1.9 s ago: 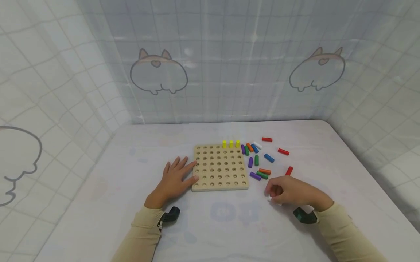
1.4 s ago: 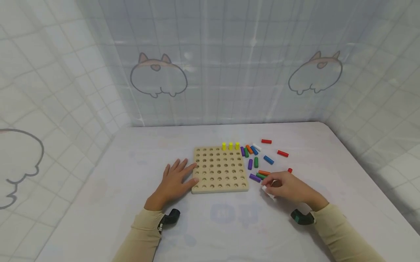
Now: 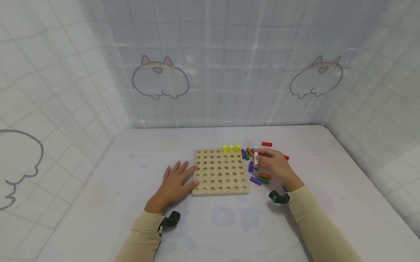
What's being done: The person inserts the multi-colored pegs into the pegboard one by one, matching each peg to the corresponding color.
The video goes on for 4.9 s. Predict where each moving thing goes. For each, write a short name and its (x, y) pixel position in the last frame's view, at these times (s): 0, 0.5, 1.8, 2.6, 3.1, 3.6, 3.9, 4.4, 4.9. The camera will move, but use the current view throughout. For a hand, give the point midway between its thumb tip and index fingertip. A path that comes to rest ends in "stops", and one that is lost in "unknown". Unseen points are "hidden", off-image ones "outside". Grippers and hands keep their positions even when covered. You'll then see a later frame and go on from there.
white peg: (256, 158) (247, 151) (241, 152) stops
right hand: (250, 154) (242, 148) (236, 151) (235, 151) (235, 151) (239, 150) (254, 147) (263, 146) (258, 148)

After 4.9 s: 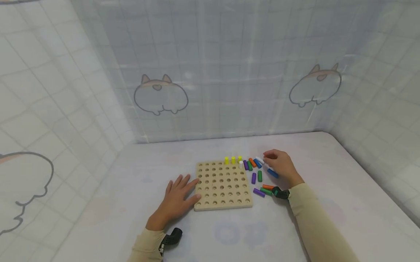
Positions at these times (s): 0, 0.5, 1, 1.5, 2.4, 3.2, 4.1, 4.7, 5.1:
white peg: (261, 160) (261, 160) (261, 160) (261, 156) (257, 155) (246, 154) (239, 158) (234, 163) (234, 164)
right hand: (259, 157) (256, 159) (255, 161) (257, 157) (252, 152) (241, 151) (234, 155) (229, 161) (229, 162)

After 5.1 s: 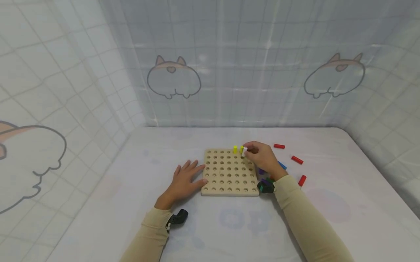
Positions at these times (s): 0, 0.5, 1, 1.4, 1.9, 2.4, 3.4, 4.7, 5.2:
blue peg: (288, 196) (288, 196) (288, 196) (288, 196) (288, 196) (288, 196) (288, 196) (287, 192) (281, 178)
right hand: (239, 150) (238, 151) (239, 150) (239, 151) (244, 148) (263, 156) (277, 180) (277, 189) (272, 174)

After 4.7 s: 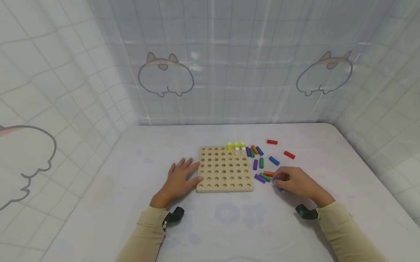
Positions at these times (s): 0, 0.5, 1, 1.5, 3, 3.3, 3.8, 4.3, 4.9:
blue peg: (278, 186) (272, 173) (263, 157) (254, 155) (246, 154) (245, 156) stops
right hand: (269, 183) (264, 169) (257, 153) (248, 151) (240, 153) (240, 154) stops

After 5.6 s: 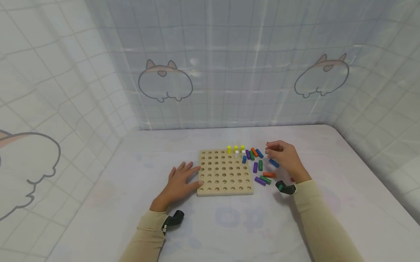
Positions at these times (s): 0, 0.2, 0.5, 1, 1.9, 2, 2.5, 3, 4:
blue peg: (274, 163) (274, 163) (274, 163) (271, 161) (262, 156) (261, 156) (258, 155) (250, 153) (240, 156)
right hand: (262, 149) (267, 150) (268, 154) (266, 160) (255, 153) (255, 152) (252, 150) (243, 148) (234, 153)

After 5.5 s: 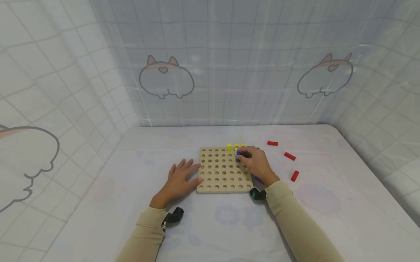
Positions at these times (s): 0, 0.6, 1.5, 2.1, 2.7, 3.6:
right hand: (232, 155) (231, 158) (234, 154) (255, 142) (256, 148) (256, 153)

